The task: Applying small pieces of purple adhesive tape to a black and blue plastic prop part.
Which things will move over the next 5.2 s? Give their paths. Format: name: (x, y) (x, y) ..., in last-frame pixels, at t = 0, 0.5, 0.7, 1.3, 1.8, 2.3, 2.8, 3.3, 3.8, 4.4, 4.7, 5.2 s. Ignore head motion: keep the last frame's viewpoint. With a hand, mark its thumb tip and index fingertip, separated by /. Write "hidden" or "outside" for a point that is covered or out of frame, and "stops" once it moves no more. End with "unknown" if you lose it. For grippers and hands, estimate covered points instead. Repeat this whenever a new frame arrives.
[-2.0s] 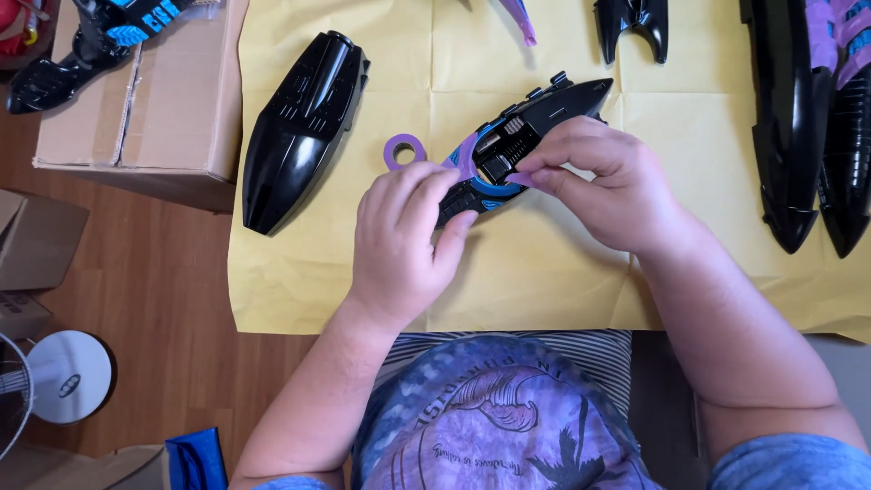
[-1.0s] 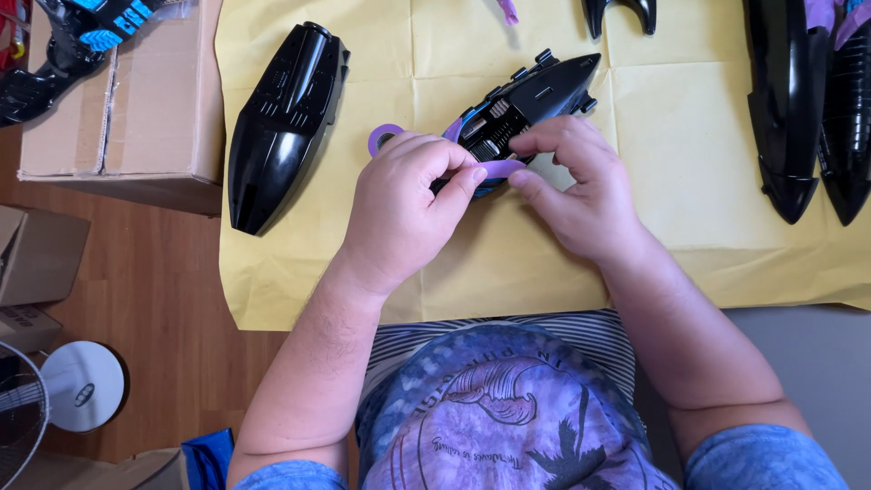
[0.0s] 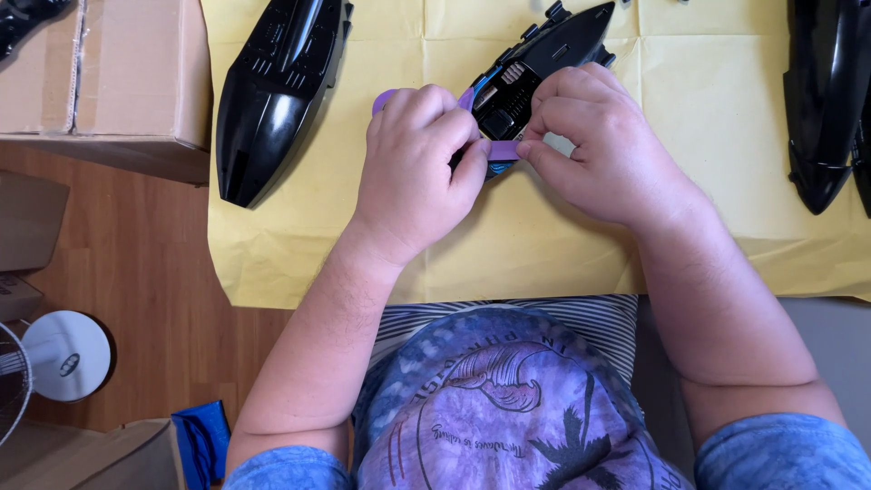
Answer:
black and blue plastic cockpit part: (517, 90) (518, 87) (518, 87) (519, 85) (525, 84) (527, 82) (534, 81) (522, 90) stops
left hand: (480, 139)/(468, 150) (485, 144)/(469, 152) (487, 146)/(468, 151) (488, 146)/(468, 153) (490, 145)/(471, 150) (499, 146)/(475, 144) (482, 131)/(489, 160) (492, 193)/(477, 129) (489, 184)/(473, 126) (488, 183)/(475, 127) (489, 183)/(475, 128) (490, 181)/(477, 134)
right hand: (522, 141)/(534, 143) (526, 144)/(536, 146) (524, 145)/(534, 149) (522, 144)/(534, 150) (532, 141)/(542, 144) (536, 139)/(549, 148) (526, 153)/(528, 124) (506, 145)/(518, 155) stops

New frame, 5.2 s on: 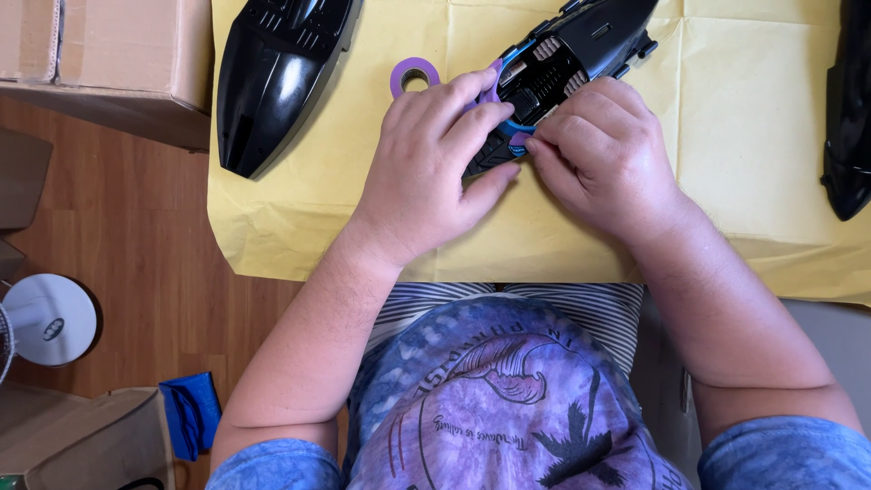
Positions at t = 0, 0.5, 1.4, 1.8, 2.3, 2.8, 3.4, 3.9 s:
black and blue plastic cockpit part: (555, 68) (558, 67) (558, 51) (559, 49) (558, 48) (560, 51) (564, 77) (567, 85)
long purple tape strip: (520, 139) (527, 138) (527, 131) (530, 131) (530, 129) (541, 126) (556, 121) (542, 136)
left hand: (514, 165)/(506, 112) (513, 135)/(499, 117) (511, 132)/(493, 117) (513, 133)/(494, 114) (517, 130)/(493, 117) (511, 178)/(498, 108) (521, 160)/(517, 110) (514, 170)/(522, 119)
right hand: (529, 130)/(543, 139) (529, 132)/(540, 138) (530, 124)/(544, 132) (544, 126)/(553, 89) (549, 119)/(559, 97) (505, 118)/(534, 118) (599, 105)/(604, 85) (561, 123)/(574, 98)

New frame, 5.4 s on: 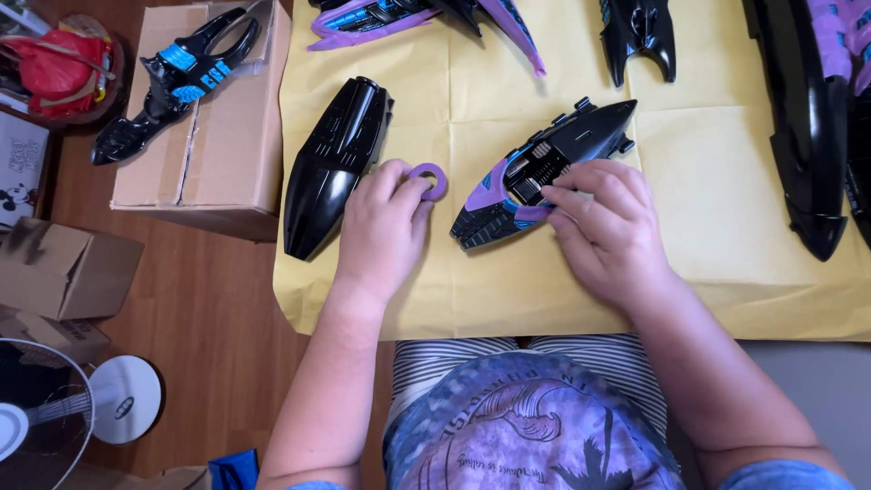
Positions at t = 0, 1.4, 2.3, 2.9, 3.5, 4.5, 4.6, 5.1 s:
purple tape roll: (427, 181) (531, 287) (497, 293) (426, 208) hidden (425, 218) stops
long purple tape strip: (532, 212) (532, 212) (532, 212) (532, 212) (539, 216) (555, 202) (553, 201) (565, 207)
short purple tape piece: hidden hidden (530, 293) (577, 302) (636, 259) (604, 252) (597, 246) (582, 237)
left hand: (426, 204)/(421, 189) (563, 316)/(540, 292) (526, 307)/(499, 306) (442, 225)/(430, 225) (525, 218)/(511, 159) (537, 198)/(541, 187) (530, 196)/(534, 183) (530, 195)/(535, 180)
right hand: (549, 211)/(542, 194) (556, 286)/(555, 281) (527, 304)/(532, 286) (582, 317)/(576, 321) (633, 256)/(640, 249) (605, 244)/(615, 238) (599, 240)/(608, 235) (589, 230)/(598, 230)

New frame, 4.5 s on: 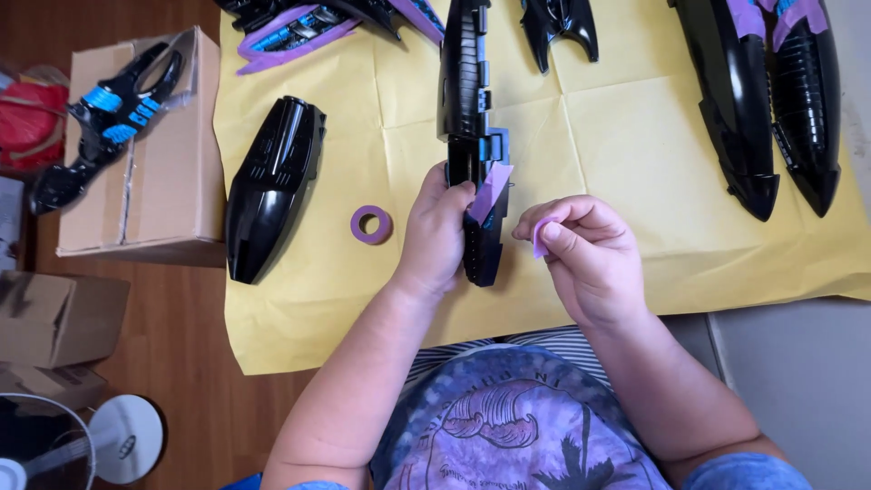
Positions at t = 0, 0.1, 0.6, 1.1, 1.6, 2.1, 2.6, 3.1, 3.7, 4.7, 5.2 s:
black and blue plastic cockpit part: (472, 139) (467, 140) (466, 146) (464, 147) (465, 148) (467, 148) (468, 147) (471, 145) (474, 144) (467, 136) (457, 157)
long purple tape strip: (490, 192) (489, 190) (496, 196) (496, 195) (496, 195) (496, 196) (498, 197) (500, 199) (498, 205) (491, 199) (469, 204)
short purple tape piece: (540, 235) (534, 231) (519, 223) (515, 220) (518, 219) (518, 220) (519, 219) (508, 212) (511, 226) (504, 201) (482, 206)
left hand: (470, 190)/(474, 179) (466, 188)/(469, 176) (464, 187)/(467, 172) (464, 186)/(467, 170) (465, 188)/(467, 170) (465, 189)/(467, 170) (465, 189)/(469, 171) (466, 189)/(474, 169) (467, 191)/(478, 172) (458, 180)/(453, 164) (422, 207)/(406, 181)
right hand: (541, 227)/(549, 221) (536, 225)/(544, 219) (528, 216)/(536, 214) (525, 209)/(534, 209) (525, 209)/(536, 208) (526, 210)/(534, 209) (524, 210)/(534, 207) (499, 222)/(538, 163) (517, 191)/(530, 149) (563, 209)/(584, 176) (557, 211)/(563, 181)

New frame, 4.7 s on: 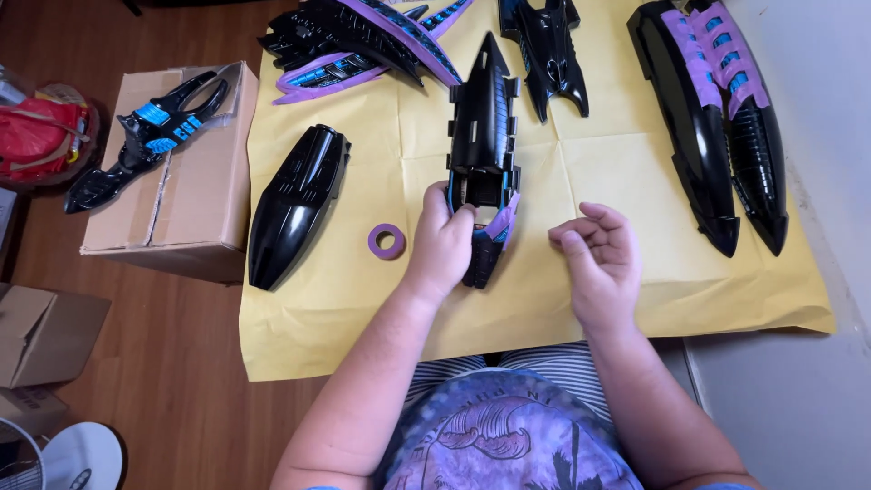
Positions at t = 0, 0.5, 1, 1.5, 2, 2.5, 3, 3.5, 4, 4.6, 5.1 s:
black and blue plastic cockpit part: (482, 166) (475, 182) (475, 182) (475, 182) (475, 182) (475, 182) (475, 182) (475, 185) (480, 190) (486, 218) (475, 222)
purple tape roll: (386, 242) (393, 248) (401, 255) (479, 288) (441, 294) (452, 324) (369, 227) (373, 233) stops
long purple tape strip: (499, 222) (483, 222) (483, 222) (483, 222) (483, 222) (483, 222) (483, 222) (482, 225) (487, 232) (510, 257) (520, 245)
short purple tape piece: (510, 225) (491, 228) hidden hidden hidden hidden hidden hidden (499, 231) hidden hidden
small purple tape strip: hidden hidden hidden hidden (493, 301) (480, 326) (528, 284) (563, 253) (549, 263) (534, 229) (569, 216)
left hand: (470, 205)/(464, 192) (438, 225)/(425, 202) (419, 267)/(403, 260) (499, 310)/(479, 287) (464, 297)/(444, 298) (473, 320)/(443, 334) (386, 236)/(371, 242) (476, 277)/(463, 211) (478, 279)/(464, 227) (465, 237)/(438, 214) (471, 256)/(459, 238)
right hand: (561, 235)/(579, 207) (555, 239)/(560, 212) (538, 248)/(541, 236) (504, 291)/(505, 287) (534, 303)/(532, 303) (482, 324)/(486, 316) (535, 307)/(524, 311) (569, 248)/(576, 238) (553, 254)/(561, 250) (544, 220)/(549, 218) (580, 210)/(585, 208)

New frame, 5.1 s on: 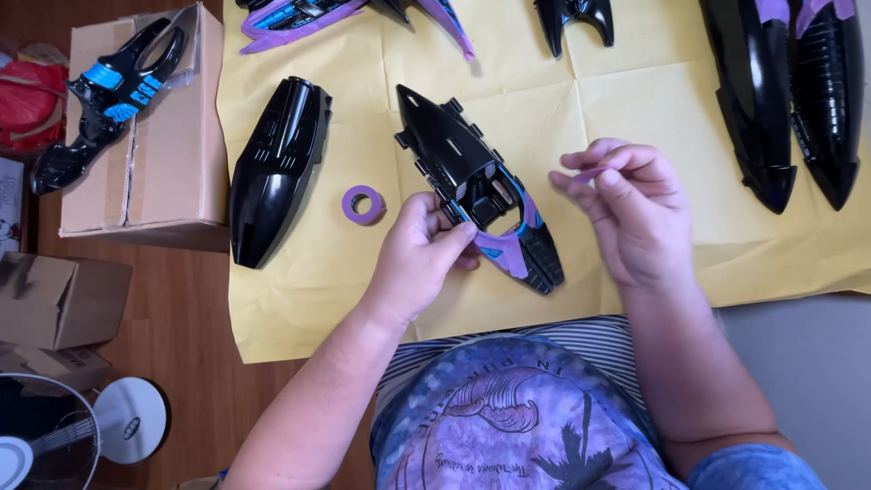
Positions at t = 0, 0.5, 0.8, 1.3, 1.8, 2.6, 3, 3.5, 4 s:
black and blue plastic cockpit part: (476, 186) (460, 178) (460, 176) (482, 166) stops
long purple tape strip: (528, 212) (508, 196) (513, 198) (523, 213) stops
small purple tape strip: (587, 177) (596, 199) (584, 200) (548, 246) (528, 248) (546, 242) (536, 249) (528, 244) (528, 240)
left hand: (472, 227)/(459, 206) (474, 230)/(450, 194) (545, 281)/(497, 204) (522, 287)/(510, 213) (529, 287)/(505, 221) (517, 296)/(497, 218) (515, 293)/(500, 222) (510, 290)/(518, 245) (511, 286)/(528, 240)
right hand: (600, 169)/(606, 167) (604, 189)/(606, 177) (589, 192)/(593, 193) (551, 245)/(550, 204) (533, 247)/(537, 210) (549, 243)/(547, 233) (544, 249)/(551, 211) (538, 244)/(549, 206) (535, 240)/(544, 202)

